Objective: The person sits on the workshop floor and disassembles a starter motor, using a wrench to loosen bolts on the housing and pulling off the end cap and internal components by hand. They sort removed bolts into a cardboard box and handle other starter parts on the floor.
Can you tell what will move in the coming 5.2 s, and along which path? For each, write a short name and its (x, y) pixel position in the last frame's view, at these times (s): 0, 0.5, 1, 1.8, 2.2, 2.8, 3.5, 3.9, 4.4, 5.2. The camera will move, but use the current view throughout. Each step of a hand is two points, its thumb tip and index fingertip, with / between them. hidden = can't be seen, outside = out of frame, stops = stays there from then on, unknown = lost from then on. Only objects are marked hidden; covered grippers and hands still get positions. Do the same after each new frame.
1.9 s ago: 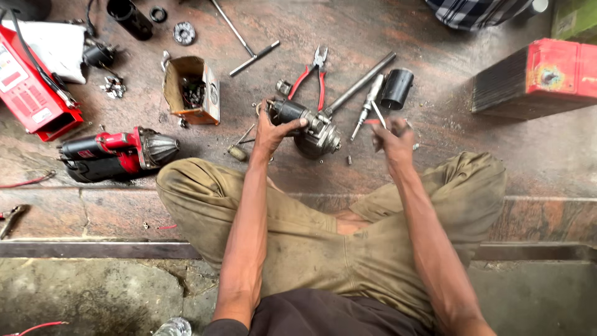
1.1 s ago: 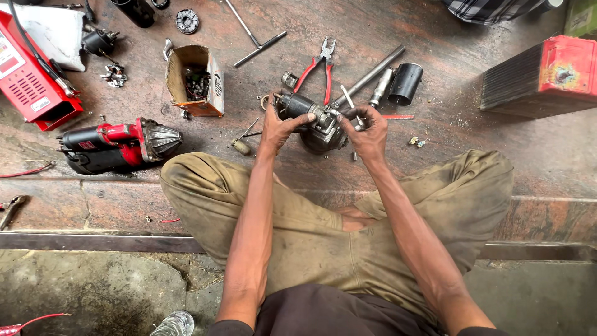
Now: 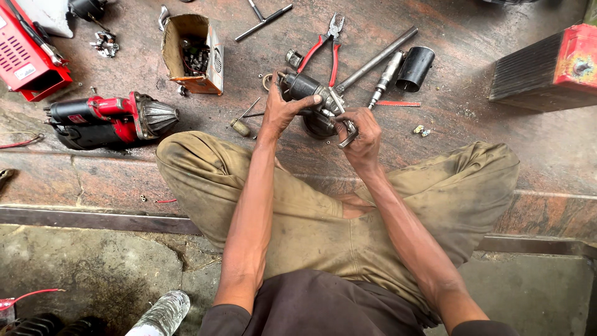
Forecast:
small silver T-handle socket wrench: (341, 117) (342, 117) (347, 113) (368, 148) (363, 134) (348, 130) stops
left hand: (318, 100)/(294, 71) (319, 100)/(296, 72) (319, 100)/(295, 71) (309, 97)/(289, 71) (310, 99)/(288, 70) (310, 100)/(284, 70) (312, 100)/(281, 69) (312, 100)/(289, 71) (311, 100)/(287, 71) (313, 101)/(292, 72)
right hand: (335, 123)/(342, 118) (334, 125)/(344, 118) (339, 113)/(349, 108) (372, 161)/(367, 145) (372, 149)/(371, 135) (371, 151)/(364, 135) (377, 140)/(386, 115) (375, 154)/(386, 117) (376, 157)/(373, 136) (372, 155)/(372, 133)

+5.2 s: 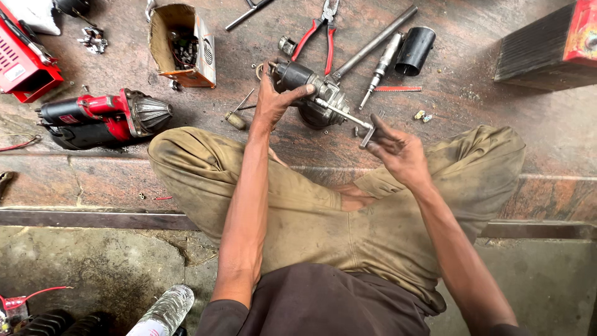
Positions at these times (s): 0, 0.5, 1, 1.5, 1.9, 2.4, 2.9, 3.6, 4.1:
right hand: (372, 144)/(371, 121) (379, 127)/(380, 118) (378, 128)/(376, 123) (379, 127)/(385, 115) (379, 123)/(375, 131) (375, 139)/(375, 125) (380, 122)/(381, 111) (376, 125)/(370, 134) (374, 142)/(375, 122)

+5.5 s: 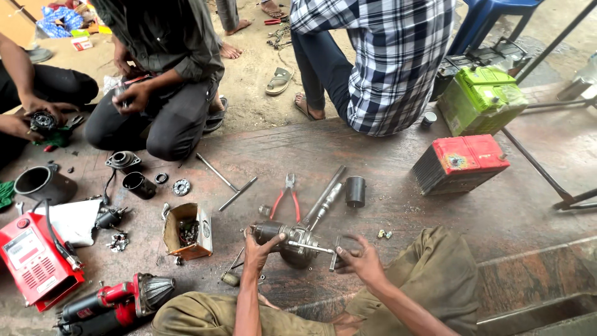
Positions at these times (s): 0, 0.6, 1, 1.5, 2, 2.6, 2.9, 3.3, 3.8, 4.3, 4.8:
small silver T-handle socket wrench: (317, 248) (320, 249) (327, 250) stops
right hand: (341, 252)/(340, 239) (341, 247)/(336, 252) (352, 264)/(348, 249) (356, 257)/(355, 244) (352, 268)/(346, 254) (352, 255)/(352, 238) (352, 262)/(348, 256) (352, 255)/(348, 263) (357, 270)/(351, 262) (353, 254)/(347, 256) (351, 259)/(347, 262)

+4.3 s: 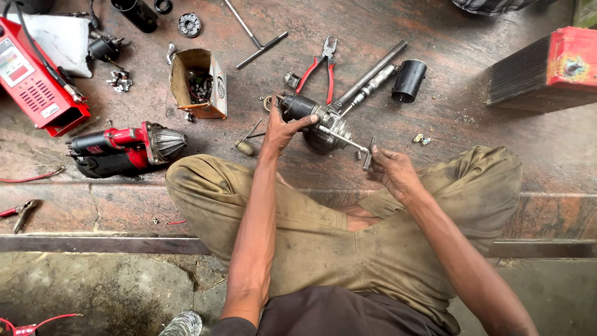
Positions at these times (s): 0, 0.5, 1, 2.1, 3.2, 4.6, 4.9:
small silver T-handle socket wrench: (349, 142) (349, 144) (344, 144) (347, 139) (352, 143) (360, 135) (351, 147)
left hand: (314, 119)/(291, 92) (315, 119)/(293, 93) (311, 118)/(284, 93) (314, 119)/(283, 95) (318, 118)/(294, 92) (326, 114)/(302, 88) (324, 116)/(299, 90)
right hand: (374, 150)/(366, 151) (370, 155)/(364, 156) (368, 153)/(371, 142) (367, 161)/(366, 146) (371, 147)/(364, 157) (376, 145)/(371, 150) (370, 157)/(363, 158)

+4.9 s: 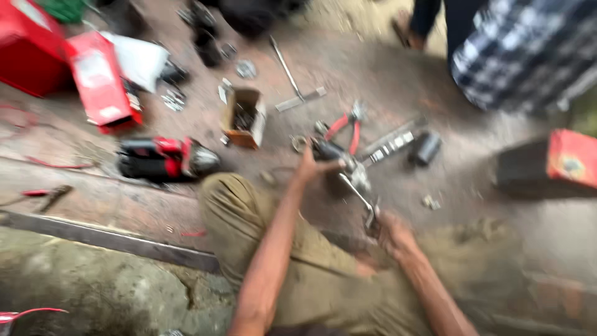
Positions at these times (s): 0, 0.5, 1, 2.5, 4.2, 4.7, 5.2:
small silver T-handle socket wrench: (361, 198) (377, 190) (369, 190) (363, 192) (371, 187) (378, 189) (383, 179)
left hand: (342, 164)/(323, 138) (335, 162)/(317, 137) (338, 164)/(320, 138) (331, 164)/(315, 139) (346, 167)/(323, 126) (350, 161)/(330, 131) (330, 163)/(310, 135)
right hand: (378, 211)/(371, 210) (392, 208)/(391, 198) (385, 206)/(387, 197) (382, 207)/(383, 197) (392, 207)/(389, 193) (398, 204)/(400, 198) (399, 201)/(398, 192)

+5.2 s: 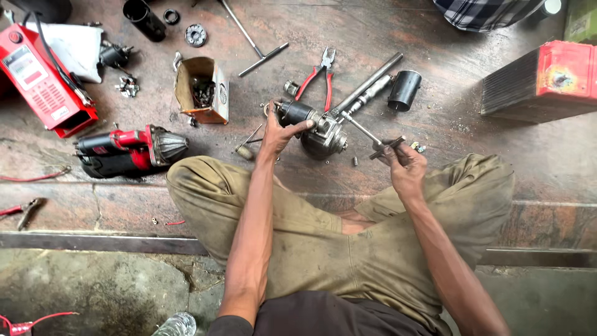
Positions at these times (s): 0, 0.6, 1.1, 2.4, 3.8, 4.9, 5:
small silver T-handle socket wrench: (367, 132) (355, 132) stops
right hand: (386, 150)/(384, 142) (374, 144)/(370, 134) (377, 137)/(369, 143) (380, 139)/(383, 125) (369, 151)/(370, 127) (377, 155)/(375, 130) (378, 156)/(375, 137)

